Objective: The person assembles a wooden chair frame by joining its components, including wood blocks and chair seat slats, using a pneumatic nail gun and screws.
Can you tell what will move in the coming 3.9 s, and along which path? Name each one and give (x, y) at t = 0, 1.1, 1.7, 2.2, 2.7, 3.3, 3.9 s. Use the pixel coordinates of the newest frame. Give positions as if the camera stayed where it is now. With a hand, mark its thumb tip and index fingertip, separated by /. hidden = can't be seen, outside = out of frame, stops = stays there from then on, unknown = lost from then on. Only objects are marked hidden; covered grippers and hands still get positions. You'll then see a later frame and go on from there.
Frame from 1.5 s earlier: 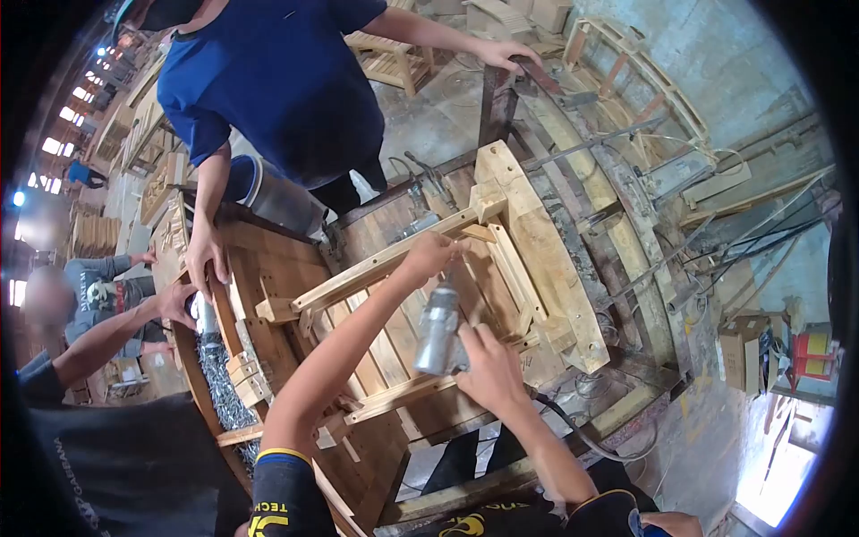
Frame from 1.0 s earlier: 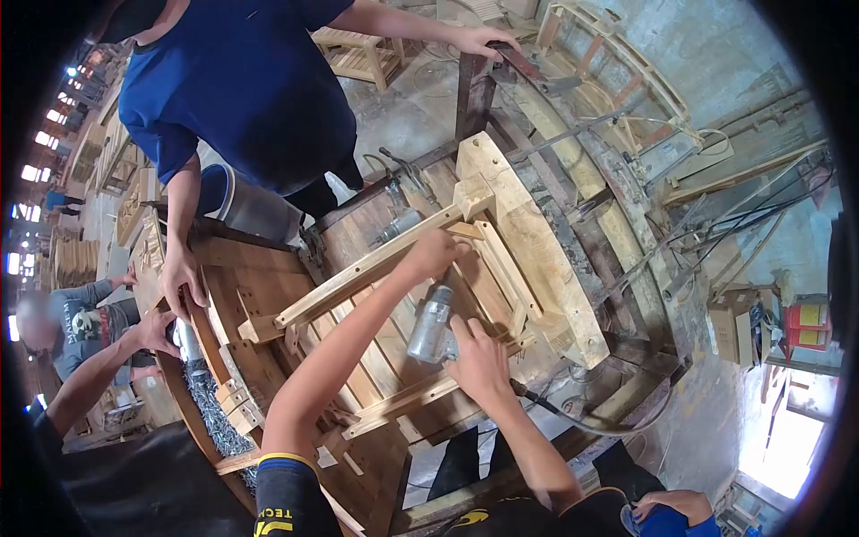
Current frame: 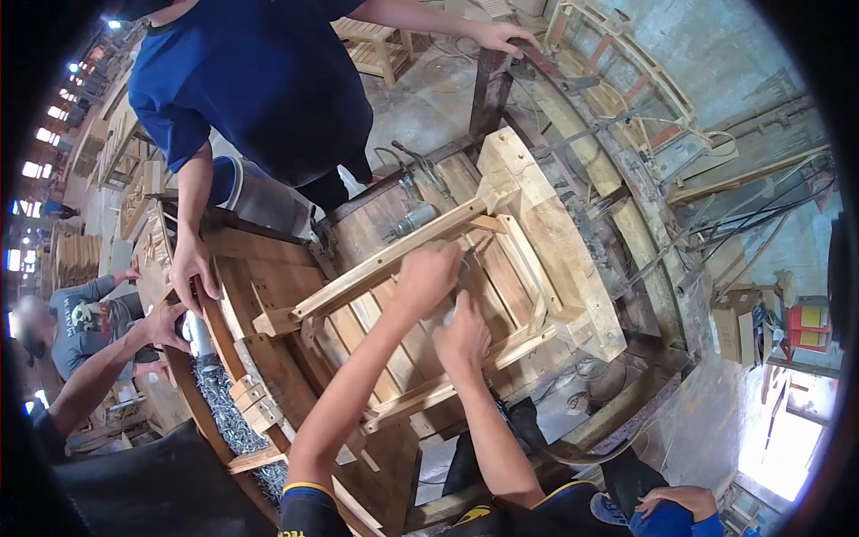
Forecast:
silver pneumatic screw gun: (450, 302) (436, 266) (435, 336) (457, 373) (462, 367) (477, 368) (481, 342)
left hand: (457, 259)/(455, 256) (388, 230)/(395, 237) (415, 243)/(421, 252) (499, 293)/(487, 293) (516, 309)/(509, 314) (531, 315)/(522, 314) (445, 316)/(456, 323)
right hand: (443, 320)/(459, 299) (421, 303)/(445, 281) (441, 373)/(457, 333) (467, 407)/(482, 366) (459, 401)/(486, 363) (459, 384)/(488, 364) (462, 374)/(495, 354)

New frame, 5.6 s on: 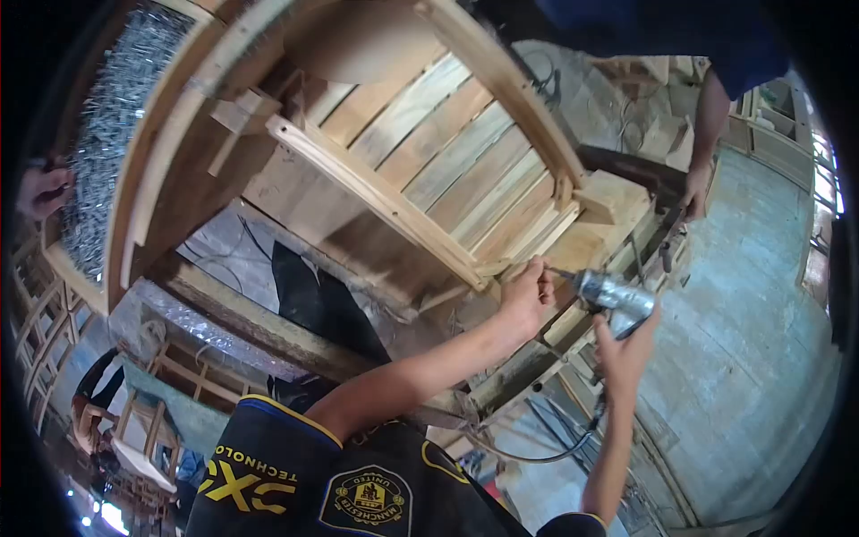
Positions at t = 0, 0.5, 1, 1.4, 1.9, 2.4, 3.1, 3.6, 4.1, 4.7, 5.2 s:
silver pneumatic screw gun: (615, 298) (554, 221) (532, 206) (535, 210) (566, 461) (522, 407) (577, 473) stops
slatted wooden chair frame: (429, 154) (429, 154) (429, 154) (429, 154) (429, 154) (429, 154) (429, 154) (429, 154) (429, 154) (439, 138) (438, 141)
left hand: (531, 258)/(542, 263) (500, 258)/(505, 249) (504, 278)/(512, 266) (320, 273)/(327, 265) (369, 227)/(360, 215) (345, 134)/(346, 127) (336, 144)/(328, 140) (338, 151)/(330, 151) (332, 150)/(321, 150) (339, 155)/(330, 155) (345, 158)/(334, 152)
right hand: (602, 321)/(651, 296) (566, 247)/(587, 192) (545, 227)/(561, 181) (554, 225)/(576, 180) (536, 467)/(554, 453) (494, 420)/(508, 403) (585, 248)/(615, 206) (524, 60)/(527, 93) (526, 66)/(528, 93) (532, 68)/(532, 91) (532, 73)/(532, 89)

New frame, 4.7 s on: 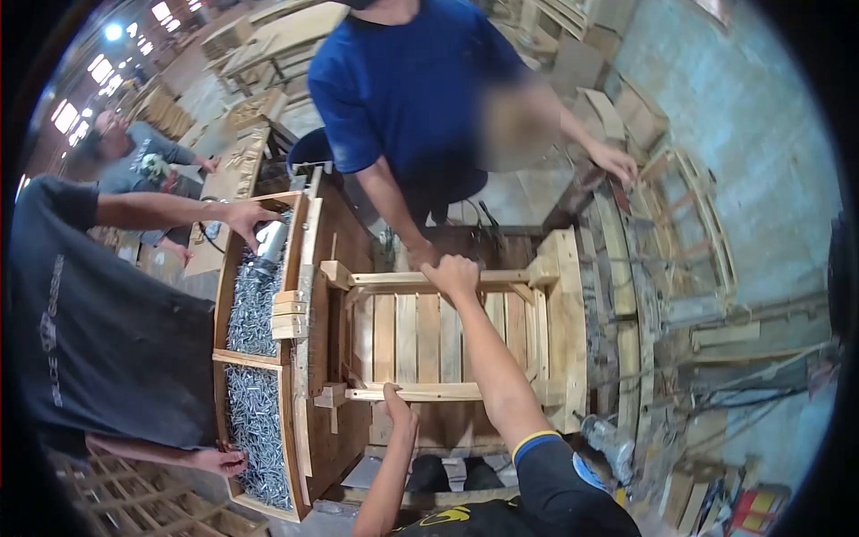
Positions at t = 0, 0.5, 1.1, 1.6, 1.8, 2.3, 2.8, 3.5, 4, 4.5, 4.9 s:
slatted wooden chair frame: (436, 336) (437, 338) (438, 333) (438, 334) (436, 345) (459, 401) outside hidden outside outside hidden
left hand: (393, 385)/(390, 388) (395, 385)/(390, 385) (374, 385)/(389, 369) (420, 377)/(410, 374) (432, 395)/(419, 388) (392, 440)/(411, 413) (435, 510)/(468, 484) outside outside outside outside
right hand: (427, 264)/(445, 269) (431, 266)/(444, 269) (426, 266)/(442, 270) (424, 260)/(442, 262) (437, 273)/(455, 277) (497, 314)/(499, 311) unknown

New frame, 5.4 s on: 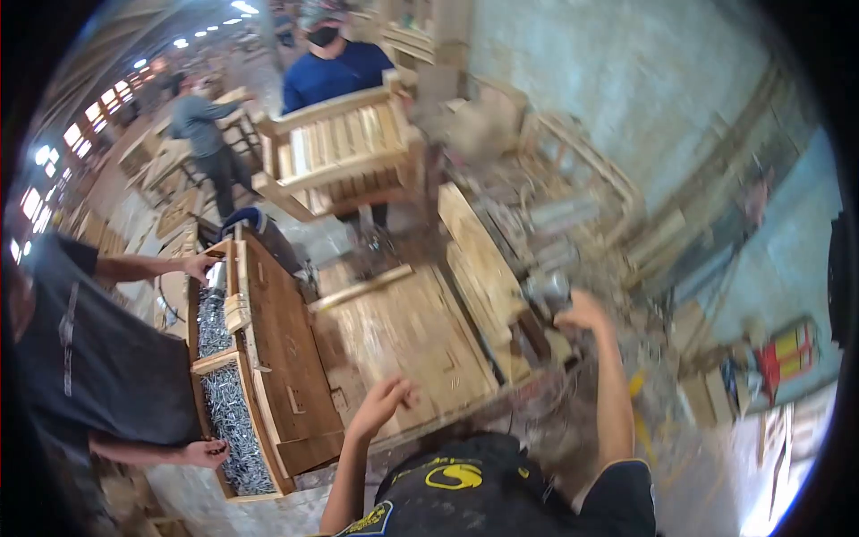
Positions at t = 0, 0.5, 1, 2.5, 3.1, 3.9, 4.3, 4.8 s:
silver pneumatic screw gun: (548, 290) (591, 284) (638, 350) (626, 333) (546, 295) (514, 304) (502, 313) (504, 312)
left hand: (410, 385)/(419, 389) (559, 377)/(553, 367) (595, 400)/(580, 398) (592, 396)/(575, 391) (423, 410)/(416, 412) (234, 463)/(235, 465) (226, 426)/(224, 427) (236, 338)/(223, 318)
right hand: (559, 318)/(562, 298) (574, 309)/(585, 298) (613, 347)/(620, 347) (601, 345)/(609, 334) (545, 320)/(550, 310) (510, 325)/(514, 324) (496, 334)/(501, 334) (502, 338)/(514, 326)

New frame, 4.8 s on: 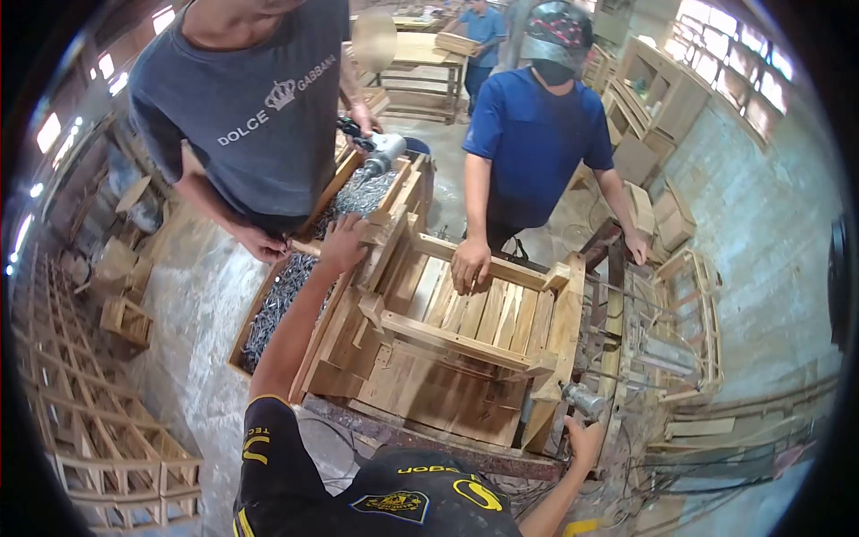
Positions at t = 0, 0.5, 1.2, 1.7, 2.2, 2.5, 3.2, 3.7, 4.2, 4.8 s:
left hand: (363, 250)/(366, 226) (319, 281)/(314, 272) (292, 323)/(291, 330) (270, 325)/(273, 328) (494, 306)/(500, 306) (543, 272)/(540, 271) (535, 271)/(530, 270) (423, 348)/(433, 358) (298, 322)/(287, 319) (286, 322)/(281, 326)
right hand: (569, 421)/(581, 418) (574, 432)/(591, 423) (570, 411)/(573, 407) (589, 412)/(594, 412) (508, 365)/(517, 363) (509, 371)/(517, 369) (515, 368)/(519, 369) (520, 364)/(519, 364) (502, 383)/(500, 371) (499, 394)/(496, 386)

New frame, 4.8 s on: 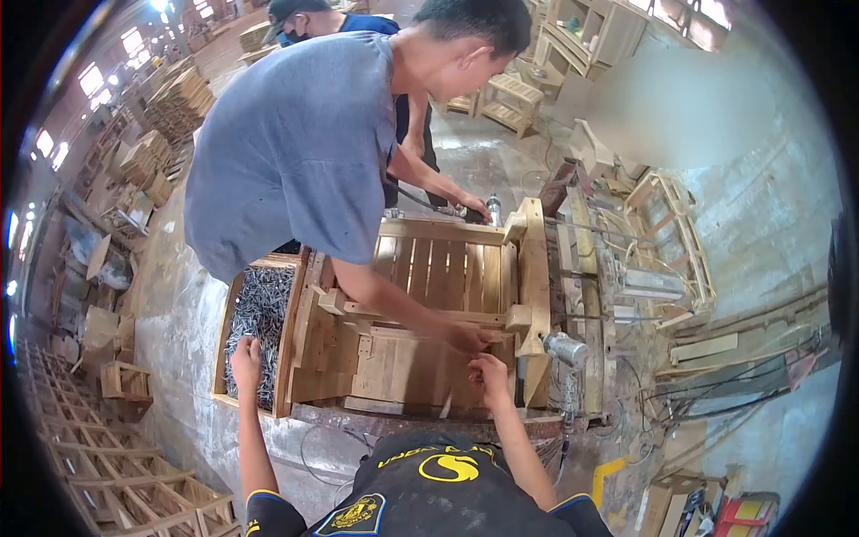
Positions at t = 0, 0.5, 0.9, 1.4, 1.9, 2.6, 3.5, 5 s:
silver pneumatic screw gun: (565, 350) (565, 350) (565, 350) (565, 354) (529, 378) (526, 312) (516, 315) (448, 309)
handful of metal screws: (251, 345) (262, 371) (267, 371) (385, 371) (498, 360) (506, 330) hidden (431, 317)
left hand: (253, 340)/(250, 345) (250, 355)/(256, 364) (261, 353)/(265, 352) (409, 351)/(413, 361) (496, 345)/(497, 355) (501, 321)/(506, 321) (460, 350)/(466, 352) (423, 311)/(431, 312)
right hand: (479, 361)/(475, 353) (485, 364)/(482, 358) (577, 382)/(591, 370) (554, 377)/(557, 367) (522, 402)/(522, 391) (529, 331)/(530, 325) (521, 331)/(525, 324) (454, 324)/(453, 316)

